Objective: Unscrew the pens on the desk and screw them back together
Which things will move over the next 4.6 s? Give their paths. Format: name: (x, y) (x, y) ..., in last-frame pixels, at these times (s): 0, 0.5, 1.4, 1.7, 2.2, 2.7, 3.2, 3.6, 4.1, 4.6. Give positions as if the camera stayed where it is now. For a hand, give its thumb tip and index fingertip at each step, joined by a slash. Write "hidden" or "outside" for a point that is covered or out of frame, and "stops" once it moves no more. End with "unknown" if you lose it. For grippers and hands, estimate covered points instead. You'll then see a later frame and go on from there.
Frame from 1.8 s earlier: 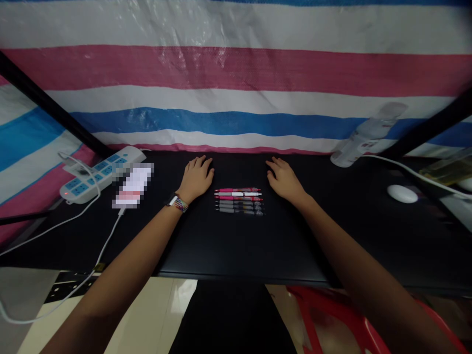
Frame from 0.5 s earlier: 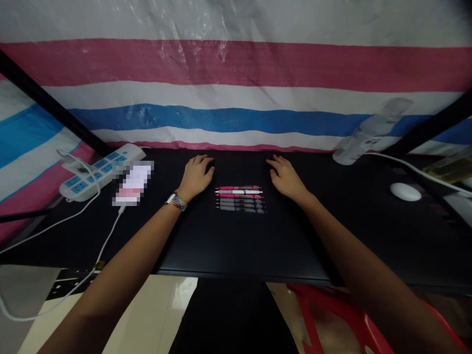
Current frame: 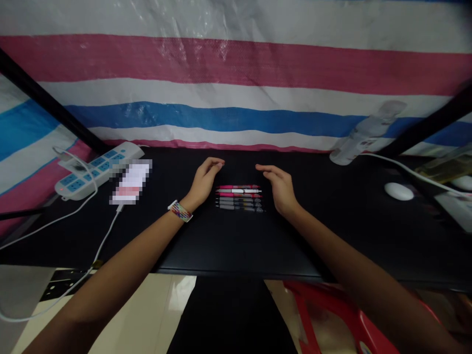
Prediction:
gray and black pen: (240, 207) (240, 207) (240, 207) (240, 207) (240, 215) (243, 160) (243, 166) (245, 164) (244, 169) (240, 164)
left hand: (221, 164)/(224, 164) (233, 170)/(238, 173) (228, 172)/(235, 180) (227, 170)/(234, 179) (226, 168)/(234, 177) (235, 163)/(237, 162) (231, 163)/(226, 172) (235, 161)/(230, 172) (234, 165)/(236, 172) (235, 168)/(232, 163)
right hand: (264, 173)/(254, 168) (254, 180)/(243, 174) (245, 189)/(238, 189) (242, 216)/(237, 220) (247, 216)/(243, 218) (251, 162)/(250, 161) (255, 166)/(254, 164) (256, 164)/(256, 163) (254, 167)/(254, 165) (256, 164)/(256, 163)

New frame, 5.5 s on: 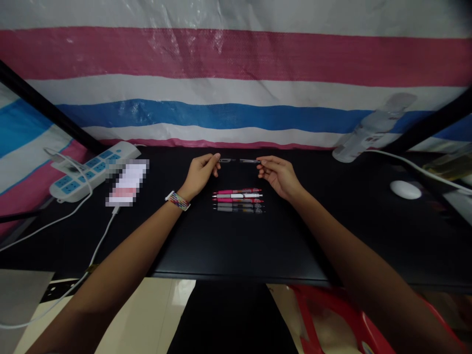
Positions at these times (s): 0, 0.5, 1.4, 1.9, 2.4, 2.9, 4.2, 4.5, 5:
left hand: (221, 153)/(218, 169) (218, 158)/(219, 155) (216, 157)/(218, 154) (217, 157)/(218, 153) (224, 156)/(221, 171) (229, 167)/(226, 154) (229, 164)/(229, 160) stops
right hand: (258, 160)/(257, 160) (265, 159)/(263, 158) (267, 159)/(266, 159) (268, 159)/(265, 158) (254, 164)/(254, 161) (254, 163)/(254, 162) (262, 158)/(256, 157) stops

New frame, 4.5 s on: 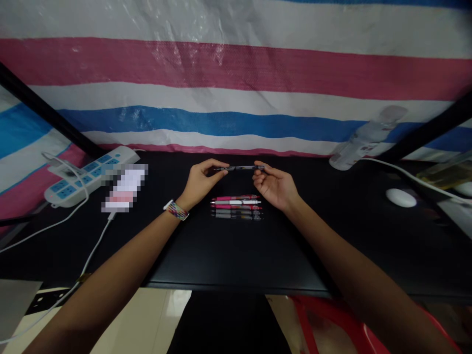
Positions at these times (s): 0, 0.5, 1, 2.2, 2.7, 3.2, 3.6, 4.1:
gray and black pen: (240, 168) (240, 168) (241, 166) (240, 165) (241, 166) (240, 170) (240, 185) (239, 192)
left hand: (229, 171)/(228, 166) (230, 172)/(229, 166) (229, 168)/(227, 162) (230, 171)/(228, 165) (230, 171)/(228, 165) (226, 163)/(222, 176) (233, 186)/(230, 187) (231, 192)/(230, 191)
right hand: (262, 168)/(258, 160) (261, 165)/(255, 160) (259, 168)/(259, 159) (259, 167)/(259, 158) (257, 170)/(258, 157) (257, 167)/(255, 170) (250, 187)/(247, 187) (250, 191)/(248, 194)

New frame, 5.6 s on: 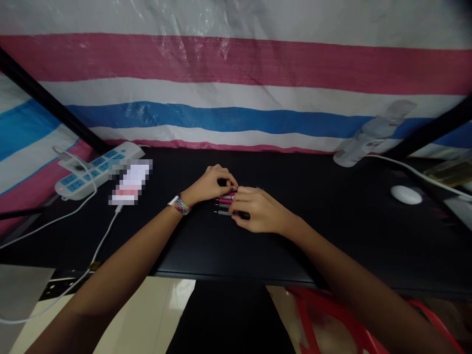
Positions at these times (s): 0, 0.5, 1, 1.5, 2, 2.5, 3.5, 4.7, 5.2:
gray and black pen: (239, 213) (238, 218) (244, 176) (245, 172) (242, 167) (244, 168) (243, 166) (244, 160) (245, 159)
left hand: (234, 186)/(237, 188) (234, 186)/(237, 190) (239, 173)/(242, 175) (235, 171)/(235, 169) (229, 161)/(226, 171) (232, 166)/(232, 168) (232, 165)/(232, 163) (224, 158)/(221, 159) (220, 159)/(219, 155)
right hand: (233, 213)/(230, 218) (233, 215)/(229, 220) (250, 179)/(245, 178) (260, 167)/(255, 167) (255, 169)/(253, 167) (254, 169)/(253, 167) (257, 166)/(256, 163) (265, 162)/(263, 161) (270, 160)/(268, 159)

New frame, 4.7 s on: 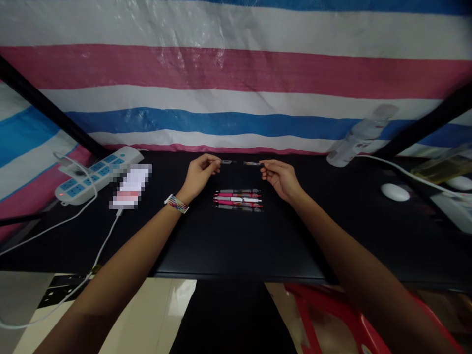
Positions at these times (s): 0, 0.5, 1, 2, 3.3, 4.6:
left hand: (222, 160)/(219, 162) (218, 161)/(217, 158) (216, 162)/(216, 158) (217, 162)/(215, 158) (223, 162)/(225, 160) (228, 168)/(226, 164)
right hand: (262, 163)/(260, 162) (266, 162)/(264, 161) (268, 161)/(266, 159) (271, 161)/(268, 160) (255, 167)/(253, 165) (261, 164)/(255, 160)

